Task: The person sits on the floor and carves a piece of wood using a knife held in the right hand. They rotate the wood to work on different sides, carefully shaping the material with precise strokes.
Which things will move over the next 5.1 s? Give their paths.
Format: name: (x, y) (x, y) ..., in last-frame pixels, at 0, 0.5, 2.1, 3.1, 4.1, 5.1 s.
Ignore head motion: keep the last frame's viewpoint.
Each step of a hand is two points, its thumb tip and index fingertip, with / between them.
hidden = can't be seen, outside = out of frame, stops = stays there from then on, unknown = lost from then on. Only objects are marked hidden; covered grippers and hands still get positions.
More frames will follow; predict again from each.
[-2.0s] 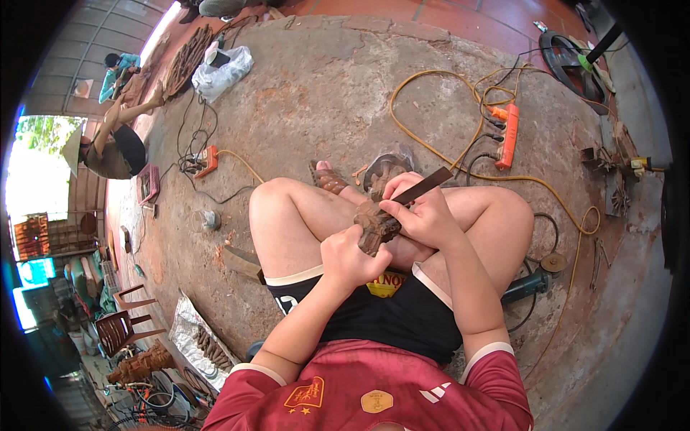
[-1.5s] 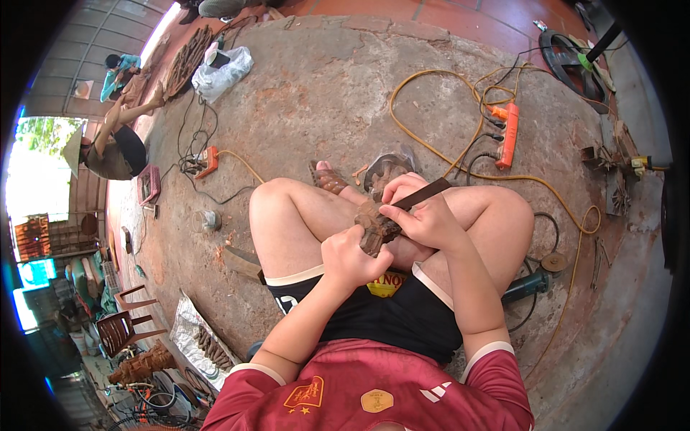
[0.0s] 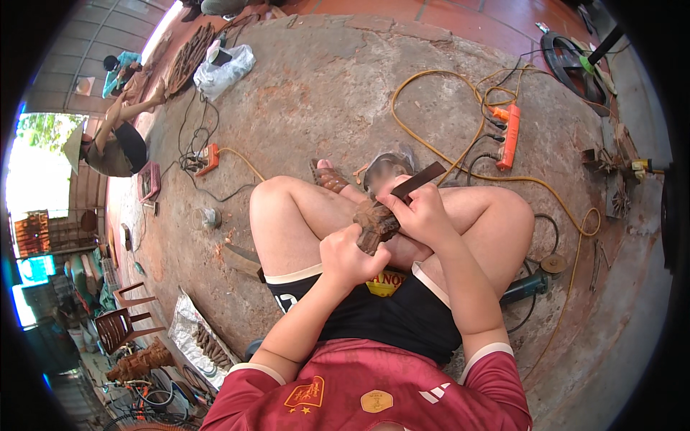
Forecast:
flat dark steel carving knife: (414, 183) (421, 186) (419, 186) (413, 201) (412, 205) (407, 225)
right hand: (381, 200)/(383, 196) (387, 205)/(391, 204) (382, 205)/(387, 202) (381, 214)/(386, 210) (379, 213)/(388, 213) (381, 225)/(390, 222)

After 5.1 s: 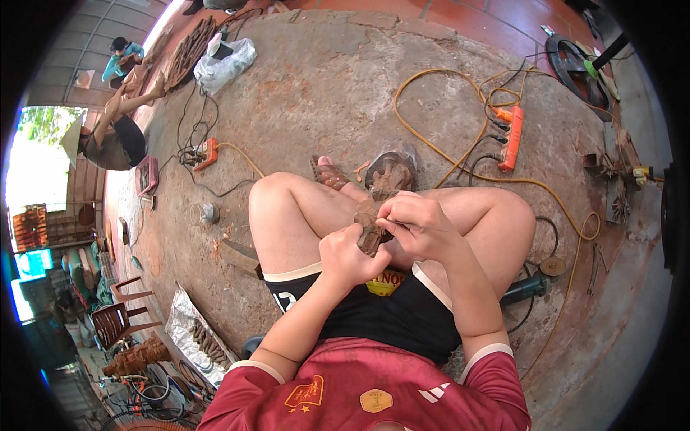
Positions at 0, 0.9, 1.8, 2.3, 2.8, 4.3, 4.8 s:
gnarled brown piece of wood: (371, 214) (370, 215) (370, 213) (369, 214) (378, 209) (388, 216) (388, 219)
flat dark steel carving knife: (410, 225) (413, 219) (417, 205) (408, 197) (427, 177) (434, 181) (424, 179)
left hand: (382, 245)/(361, 245) (379, 244)/(360, 242) (378, 243)/(359, 242) (379, 242)/(359, 241) (380, 243)/(359, 241) (394, 265)/(373, 257) (398, 267)/(374, 258)
right hand: (383, 224)/(392, 222) (381, 220)/(392, 220) (381, 216)/(391, 214) (378, 213)/(387, 210) (391, 190)/(399, 192) (403, 199)/(400, 194) (396, 197)/(393, 196)

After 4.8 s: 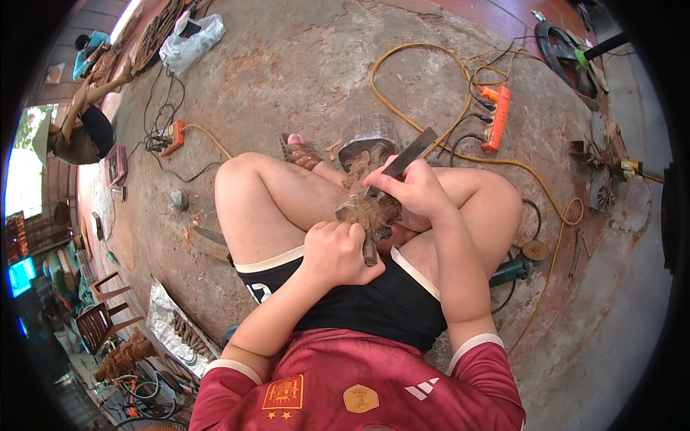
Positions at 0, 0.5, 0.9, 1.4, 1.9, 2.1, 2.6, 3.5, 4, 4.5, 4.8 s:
gnarled brown piece of wood: (365, 203) (343, 160) (339, 153) (350, 134) (311, 143) (311, 153) (317, 172) (324, 169) stops
flat dark steel carving knife: (404, 159) (414, 141) (402, 137) (425, 137) (375, 126) (359, 142) (363, 160) (375, 149) (393, 144) (384, 138) (383, 136)
left hand: (377, 254)/(351, 246) (337, 172)/(301, 166) (311, 140)/(294, 140) (310, 125)/(306, 106) (264, 135)/(270, 131) (269, 153)/(271, 150) (292, 186)/(292, 174) (299, 181)/(301, 167) stops
right hand: (373, 178)/(371, 178) (385, 144)/(374, 141) (373, 136)/(364, 131) (397, 129)/(392, 130) (336, 132)/(336, 126) (326, 147)/(329, 140) (331, 168)/(337, 155) (339, 163)/(345, 151) (353, 151)/(357, 144) (347, 157)/(351, 146) (346, 154)/(348, 146)

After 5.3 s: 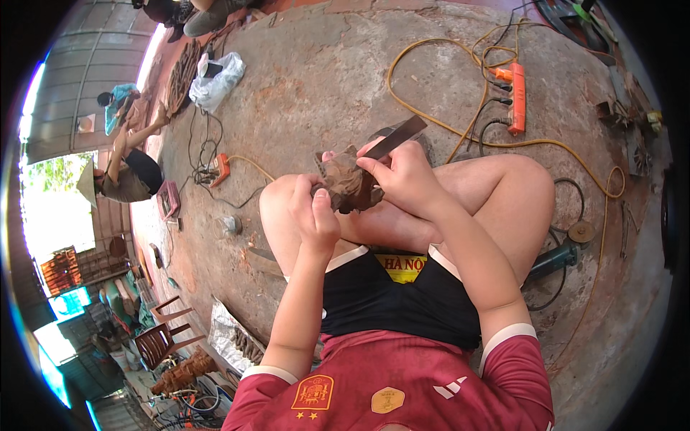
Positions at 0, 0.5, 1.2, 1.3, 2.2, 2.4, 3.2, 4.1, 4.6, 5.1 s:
gnarled brown piece of wood: (348, 180) (352, 181) (350, 182) (350, 183) (354, 182) (350, 182) (351, 180) (364, 174) (367, 164) (362, 170)
flat dark steel carving knife: (391, 141) (396, 138) (395, 143) (392, 143) (400, 139) (398, 139) (396, 139) (432, 137) (498, 161) (482, 194)
left hand: (321, 192)/(324, 182) (324, 195)/(327, 183) (324, 197)/(327, 184) (323, 196)/(326, 183) (324, 196)/(326, 184) (323, 194)/(325, 184) (325, 192)/(327, 186) (345, 179)/(342, 178) (345, 158)/(343, 155) (332, 155)/(331, 153)
right hand: (363, 163)/(364, 157) (366, 163)/(367, 156) (365, 169)/(365, 163) (365, 169)/(365, 162) (366, 163)/(367, 160) (366, 162)/(366, 159) (365, 164)/(366, 159) (402, 146)/(399, 144) (479, 153)/(477, 150) (459, 191)/(460, 190)

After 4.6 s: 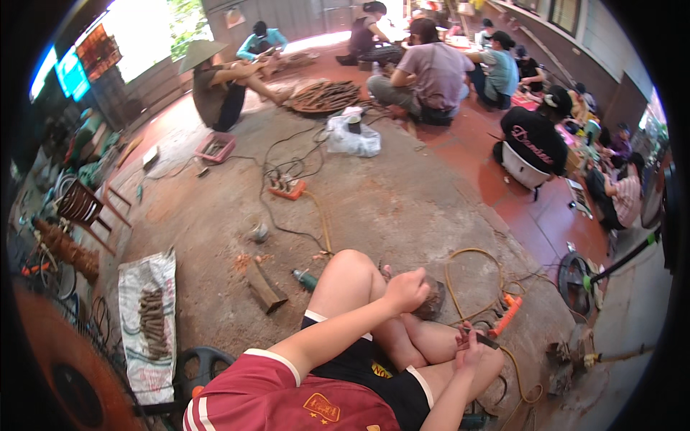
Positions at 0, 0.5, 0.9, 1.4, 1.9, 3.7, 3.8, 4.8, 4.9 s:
gnarled brown piece of wood: (430, 295) (421, 296) (432, 291) (445, 284) (445, 279) (422, 307) stops
flat dark steel carving knife: (481, 339) (461, 352) (466, 361) (471, 400) (472, 430) (446, 321) stops
left hand: (424, 283)/(420, 279) (417, 275)/(412, 272) (430, 261)/(423, 260) (459, 248)/(446, 245) (464, 250)/(458, 248) (406, 315)/(403, 307) stops
right hand: (474, 330)/(473, 328) (449, 343)/(450, 343) (451, 353)/(451, 353) (459, 387)/(458, 388) (465, 416)/(465, 417) (426, 314)/(427, 314) (426, 314)/(427, 314) (428, 310)/(427, 308) (428, 310)/(427, 307)

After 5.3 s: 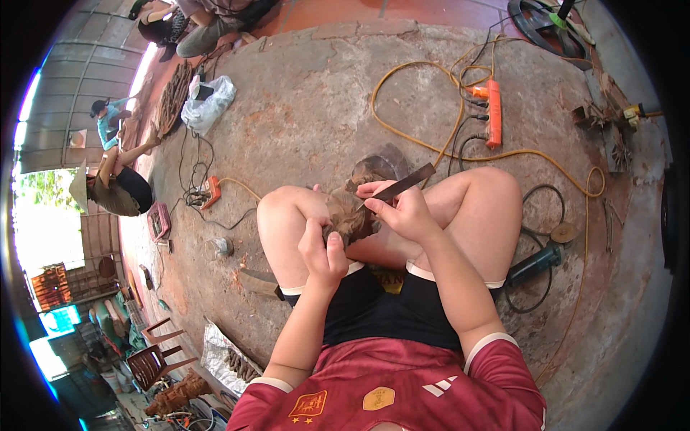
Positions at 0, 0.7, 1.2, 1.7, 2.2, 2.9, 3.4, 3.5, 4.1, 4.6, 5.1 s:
left hand: (332, 234)/(331, 224) (336, 234)/(332, 224) (334, 236)/(331, 224) (338, 231)/(335, 220) (338, 230)/(334, 221) (337, 230)/(334, 222) (345, 236)/(339, 229) (346, 236)/(340, 229) (341, 247)/(336, 234) (338, 259)/(333, 246) (337, 262)/(332, 248)
right hand: (369, 203)/(368, 200) (370, 204)/(368, 200) (369, 207)/(368, 203) (375, 196)/(373, 192) (373, 201)/(373, 200) (377, 192)/(376, 191) (370, 199)/(377, 200) (371, 196)/(378, 198) (376, 185)/(380, 186) (373, 197)/(376, 189) (372, 194)/(377, 190)

